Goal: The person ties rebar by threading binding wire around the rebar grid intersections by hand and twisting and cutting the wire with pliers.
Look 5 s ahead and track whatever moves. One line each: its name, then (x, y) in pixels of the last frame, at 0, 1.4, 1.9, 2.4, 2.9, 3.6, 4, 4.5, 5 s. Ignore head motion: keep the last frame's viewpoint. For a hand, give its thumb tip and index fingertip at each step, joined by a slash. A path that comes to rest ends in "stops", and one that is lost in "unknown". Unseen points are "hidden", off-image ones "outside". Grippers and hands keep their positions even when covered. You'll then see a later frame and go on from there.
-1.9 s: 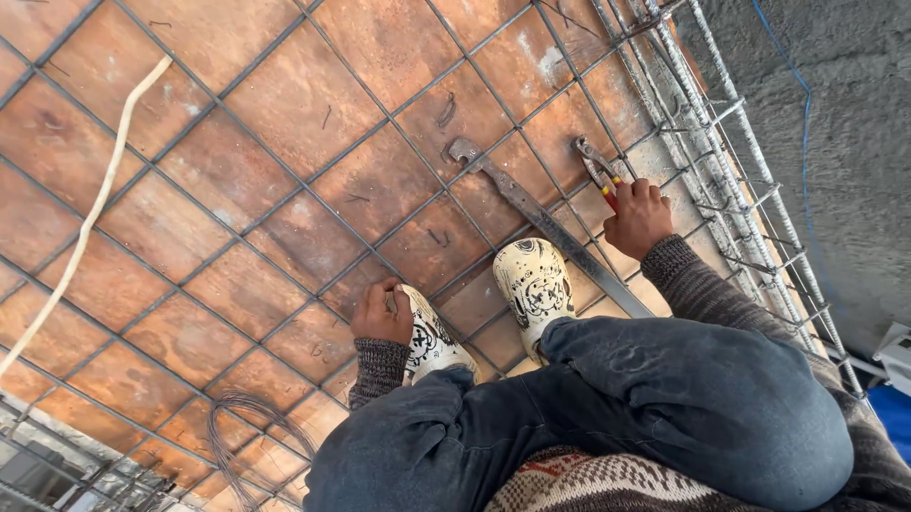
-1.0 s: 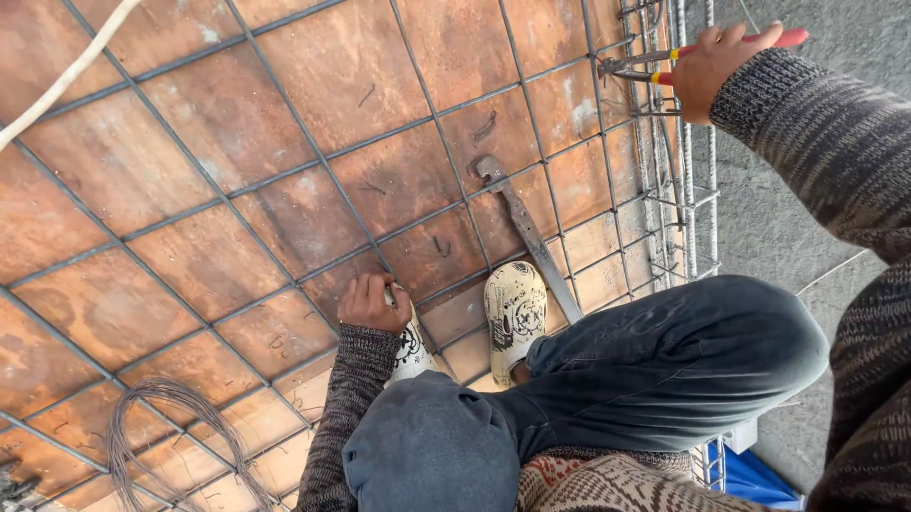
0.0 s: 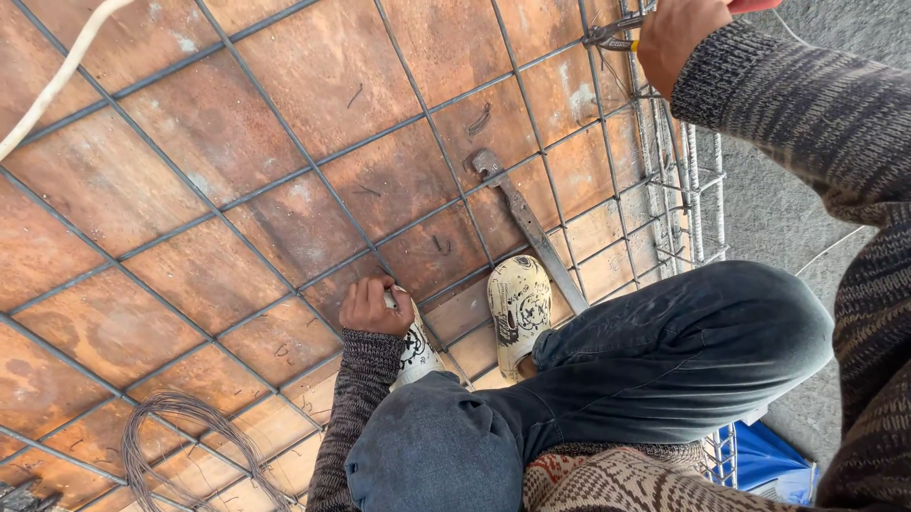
red-handled pliers: (636, 31) (637, 48) (598, 24) (646, 50) (647, 44) (655, 30) (576, 193) (568, 272) (603, 222)
short piece of binding wire: hidden hidden hidden hidden hidden (604, 54) (552, 148) (513, 164) (470, 102)
left hand: (389, 285)/(387, 284) (386, 281)/(383, 279) (383, 280)/(381, 279) (381, 281)/(379, 281) (387, 279)/(383, 277) (383, 285)/(382, 284) (407, 284)/(392, 285) (540, 219)/(545, 233) (526, 183)/(500, 194)
right hand: (665, 47)/(687, 25) (679, 81)/(695, 60) (687, 36)/outside (670, 107)/(689, 106) (669, 82)/(685, 66) (681, 81)/(695, 38) (633, 225)/(600, 201) (592, 299)/(571, 273) (602, 259)/(609, 239)

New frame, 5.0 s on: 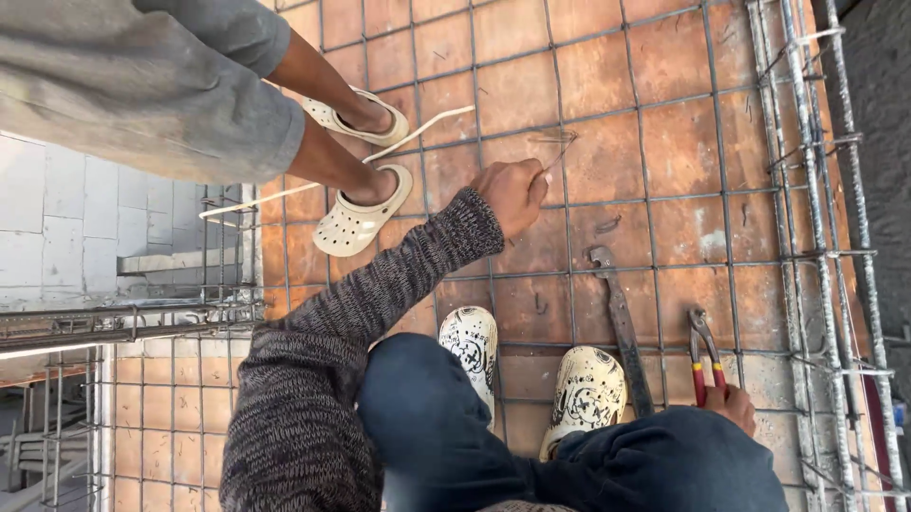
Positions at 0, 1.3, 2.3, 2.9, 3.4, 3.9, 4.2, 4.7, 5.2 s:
short piece of binding wire: (557, 156) (564, 177) (588, 235) (687, 227) (675, 209) (660, 194) (664, 194) (669, 195) (643, 189)
left hand: (542, 173)/(531, 181) (547, 183)/(535, 191) (570, 231)/(561, 239) (611, 184)/(602, 170) (615, 189)/(630, 180) (633, 194)/(645, 186) (639, 184)/(643, 181) (648, 203)/(668, 185) (644, 208)/(664, 197)
right hand: (696, 403)/(712, 385) (609, 209)/(604, 192) (611, 278)/(599, 245) (709, 261)/(704, 244) (697, 238)/(686, 231) (683, 220)/(673, 214) (684, 217)/(671, 213) (671, 222)/(676, 221) (641, 206)/(643, 213)

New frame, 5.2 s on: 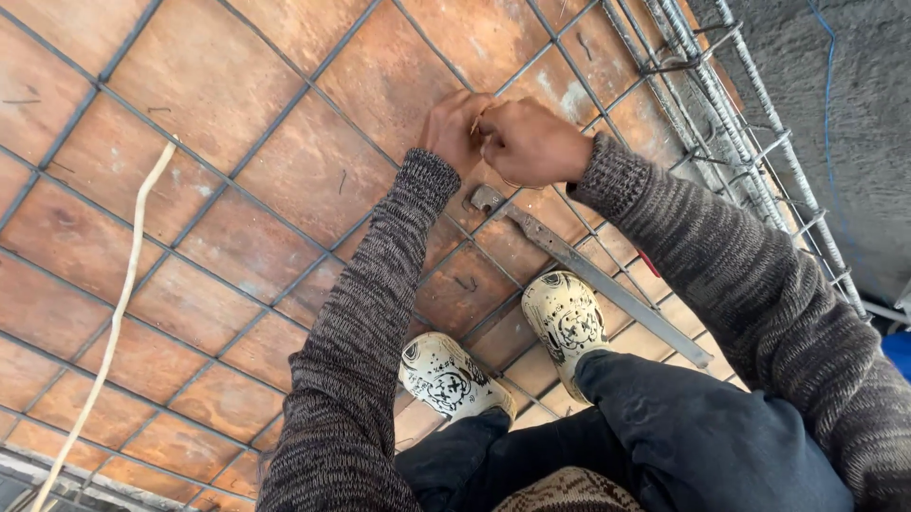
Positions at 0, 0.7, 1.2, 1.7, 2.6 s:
red-handled pliers: (645, 259) (645, 259) (645, 259) (645, 259) (614, 206)
short piece of binding wire: (478, 125) (474, 124) (518, 131) (509, 130) (505, 175)
left hand: (484, 127)/(496, 101) (471, 100)/(474, 96) (502, 111)/(492, 86) (488, 112)/(480, 108) (455, 351)/(449, 328)
right hand: (489, 143)/(493, 143) (510, 118)/(511, 114) (536, 110)/(532, 117) (544, 151)/(535, 158) (625, 231)/(627, 200)

